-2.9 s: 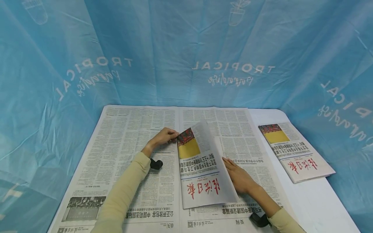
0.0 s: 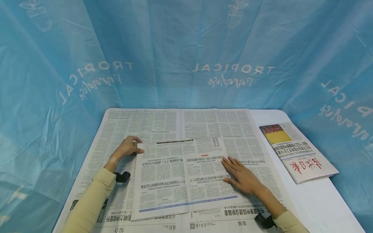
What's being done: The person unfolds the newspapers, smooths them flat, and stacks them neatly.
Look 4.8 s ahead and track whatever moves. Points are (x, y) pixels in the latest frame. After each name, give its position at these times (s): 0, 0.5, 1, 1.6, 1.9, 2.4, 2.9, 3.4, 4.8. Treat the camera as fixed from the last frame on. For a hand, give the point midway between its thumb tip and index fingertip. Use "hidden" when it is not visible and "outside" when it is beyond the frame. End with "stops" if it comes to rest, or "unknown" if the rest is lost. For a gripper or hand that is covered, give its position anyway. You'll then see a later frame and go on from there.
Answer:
left hand: (144, 147) (145, 146) (145, 149) (149, 150) (148, 150) (148, 152) (150, 154) (151, 154) (153, 151)
right hand: (224, 171) (227, 172) (228, 168) (228, 156) (223, 152) stops

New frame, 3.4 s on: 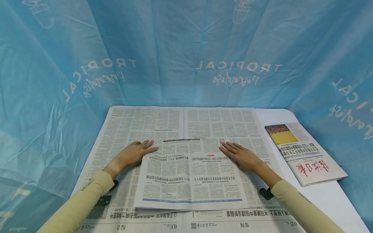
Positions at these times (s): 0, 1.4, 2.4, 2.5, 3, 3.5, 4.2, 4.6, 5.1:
newspaper with red masthead: (190, 172) (189, 170) (192, 168) (192, 168) (192, 167) (193, 161) (190, 153) stops
right hand: (227, 153) (225, 153) (229, 151) (229, 150) (231, 151) (231, 140) (228, 140) (228, 140) (230, 144)

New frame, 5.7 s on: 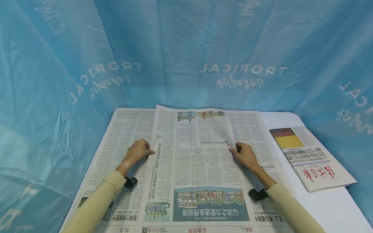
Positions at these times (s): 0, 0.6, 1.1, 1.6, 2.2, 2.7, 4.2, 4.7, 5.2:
left hand: (152, 153) (152, 153) (152, 153) (152, 153) (182, 144) (219, 148) (227, 149) (225, 150) (220, 148)
right hand: (233, 151) (235, 154) (241, 177) (242, 184) (241, 184) (240, 183) (240, 182) (238, 165) (237, 167)

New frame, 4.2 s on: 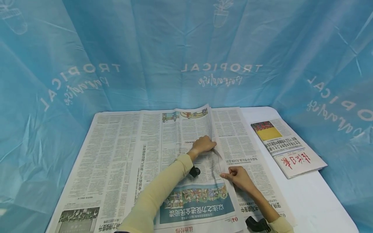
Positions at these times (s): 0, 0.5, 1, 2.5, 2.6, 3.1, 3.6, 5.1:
left hand: (212, 146) (211, 147) (205, 145) (135, 155) (133, 156) (120, 159) (105, 156) (85, 154)
right hand: (227, 177) (225, 160) (224, 162) (228, 159) (229, 159) (238, 157) (247, 157) (265, 157)

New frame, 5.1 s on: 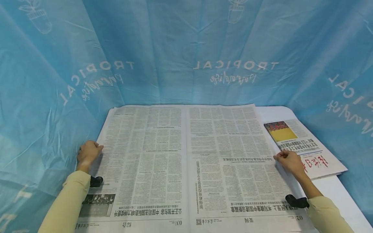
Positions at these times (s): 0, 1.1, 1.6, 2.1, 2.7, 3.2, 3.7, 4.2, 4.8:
newspaper with red masthead: (303, 148) (303, 148) (303, 148) (303, 148) (303, 148) (303, 148) (303, 148) (303, 150) (288, 154)
left hand: (100, 148) (97, 147) (96, 147) (102, 147) (145, 142) (179, 146) (193, 152) (197, 154) (198, 153)
right hand: (278, 158) (278, 159) (278, 159) (278, 159) (278, 160) (287, 163) (297, 166) (296, 170) (279, 173)

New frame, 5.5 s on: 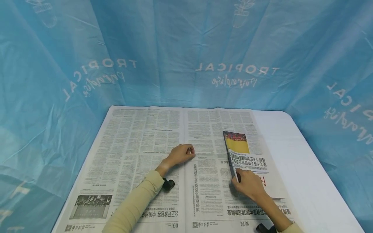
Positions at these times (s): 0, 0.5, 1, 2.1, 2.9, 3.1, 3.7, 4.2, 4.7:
newspaper with red masthead: (251, 164) (233, 161) (221, 161) (213, 162) (202, 164) stops
left hand: (195, 155) (196, 153) (196, 151) (193, 154) (180, 156) (181, 157) (182, 139) (185, 135) (186, 138)
right hand: (237, 180) (219, 178) (205, 179) (201, 175) (216, 173) (216, 174) stops

